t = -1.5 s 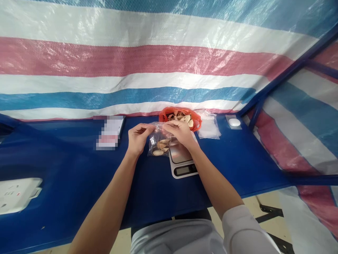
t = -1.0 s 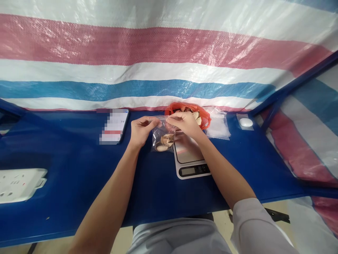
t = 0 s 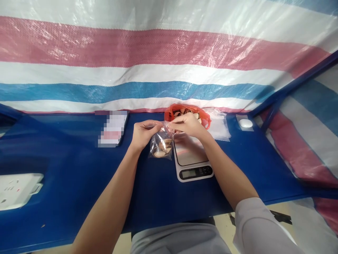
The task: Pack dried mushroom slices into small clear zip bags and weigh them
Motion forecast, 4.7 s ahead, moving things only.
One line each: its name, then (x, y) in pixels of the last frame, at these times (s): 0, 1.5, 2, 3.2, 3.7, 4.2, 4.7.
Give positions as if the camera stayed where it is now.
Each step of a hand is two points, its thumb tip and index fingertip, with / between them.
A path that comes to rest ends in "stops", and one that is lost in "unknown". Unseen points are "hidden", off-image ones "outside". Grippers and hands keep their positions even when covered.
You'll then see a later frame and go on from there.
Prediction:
clear zip bag filled with mushroom slices: (162, 141) (166, 140) (166, 139) (145, 130) (141, 126) stops
left hand: (163, 125)/(161, 125) (161, 123)/(160, 126) (159, 123)/(159, 126) (130, 113)/(131, 111) (143, 139)/(144, 131) (138, 136)/(142, 129) (135, 133)/(138, 128)
right hand: (168, 126)/(169, 130) (168, 124)/(167, 126) (168, 124)/(167, 125) (150, 110)/(150, 116) (147, 122)/(143, 117) (147, 137)/(143, 129) (146, 133)/(142, 125)

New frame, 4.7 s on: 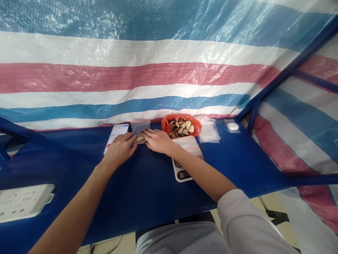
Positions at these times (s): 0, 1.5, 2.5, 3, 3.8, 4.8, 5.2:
small clear zip bag: hidden hidden (211, 131) (215, 135) (193, 137) (175, 144) (174, 141)
left hand: (137, 142)/(139, 137) (166, 149)/(165, 140) (166, 148)/(165, 141) (188, 139)/(186, 134) (187, 131)/(188, 129) (171, 128)/(171, 125) (174, 126)/(174, 133)
right hand: (146, 142)/(143, 135) (203, 142)/(200, 136) (212, 134)/(207, 132) (216, 125)/(210, 125) (199, 123)/(195, 125) (175, 128)/(174, 128) (176, 129)/(175, 127)

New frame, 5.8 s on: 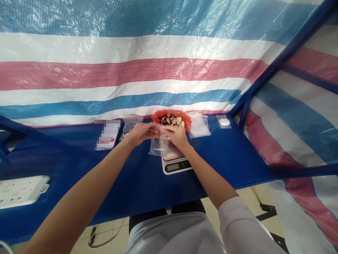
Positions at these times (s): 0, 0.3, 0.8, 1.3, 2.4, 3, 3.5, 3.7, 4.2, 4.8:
small clear zip bag: (160, 141) (152, 139) (153, 139) (159, 136) (162, 136) (161, 134) (163, 129) (162, 130) (160, 132) (160, 129)
left hand: (159, 123)/(158, 129) (161, 125)/(158, 130) (163, 128)/(160, 133) (162, 135)/(158, 122) (169, 136)/(166, 119) (172, 135)/(166, 118) (171, 124)/(166, 116) (168, 124)/(165, 118) (165, 129)/(163, 119) (168, 125)/(167, 118)
right hand: (162, 129)/(160, 130) (162, 127)/(161, 126) (162, 129)/(161, 131) (167, 129)/(165, 132) (161, 130)/(162, 131) (162, 127)/(162, 130) (175, 120)/(172, 119) (177, 119)/(173, 118) (177, 123)/(175, 120) (177, 119)/(174, 118)

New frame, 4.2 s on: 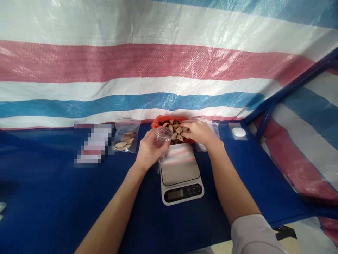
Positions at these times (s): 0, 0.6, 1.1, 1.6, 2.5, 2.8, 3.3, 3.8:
pinch of dried mushroom slices: hidden (185, 129) (184, 130) (193, 124) (177, 136) (177, 136) (173, 136) (168, 135)
left hand: (168, 141)/(166, 128) (172, 137)/(171, 127) (170, 139)/(168, 128) (171, 141)/(170, 128) (179, 146)/(179, 132) (179, 147)/(178, 132) (177, 145)/(176, 132) (174, 142)/(169, 125)
right hand: (183, 132)/(180, 127) (183, 127)/(179, 126) (181, 131)/(175, 129) (185, 127)/(183, 123) (176, 137)/(176, 144) (175, 138)/(170, 142) (174, 137)/(168, 139) (189, 134)/(184, 135)

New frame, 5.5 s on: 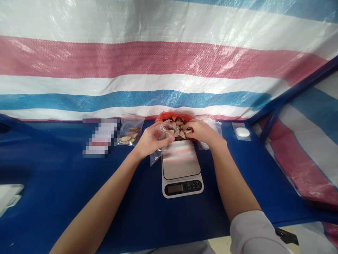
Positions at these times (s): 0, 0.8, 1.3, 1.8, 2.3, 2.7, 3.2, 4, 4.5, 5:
small clear zip bag: (161, 141) (161, 141) (161, 144) (163, 144) (158, 140) (156, 139) (158, 139) (157, 139) (151, 138) (152, 139)
pinch of dried mushroom slices: hidden (188, 128) (180, 129) (178, 130) (167, 128) (164, 127) hidden hidden hidden hidden
left hand: (175, 139)/(173, 124) (176, 139)/(173, 124) (179, 143)/(179, 131) (180, 141)/(178, 131) (172, 135)/(167, 119) (169, 133)/(163, 117) (170, 135)/(167, 119) (169, 134)/(165, 119) (162, 130)/(159, 117) (164, 132)/(162, 119)

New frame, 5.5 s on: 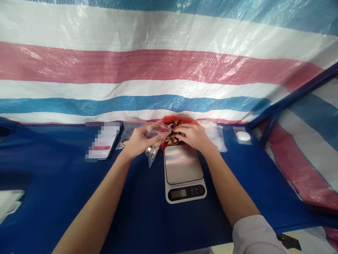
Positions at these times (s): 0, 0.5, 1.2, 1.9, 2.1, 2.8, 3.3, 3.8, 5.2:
left hand: (168, 135)/(165, 123) (167, 136)/(164, 123) (168, 138)/(167, 125) (167, 138)/(167, 125) (168, 138)/(167, 126) (169, 139)/(168, 125) (168, 138)/(168, 126) (168, 137)/(168, 125) (173, 141)/(170, 125)
right hand: (177, 134)/(173, 132) (180, 127)/(178, 127) (174, 127)/(178, 129) (184, 126)/(181, 127) (184, 127)/(181, 127) (183, 126)/(180, 126) (174, 122)/(179, 122) (176, 119)/(178, 122) (182, 129)/(178, 126)

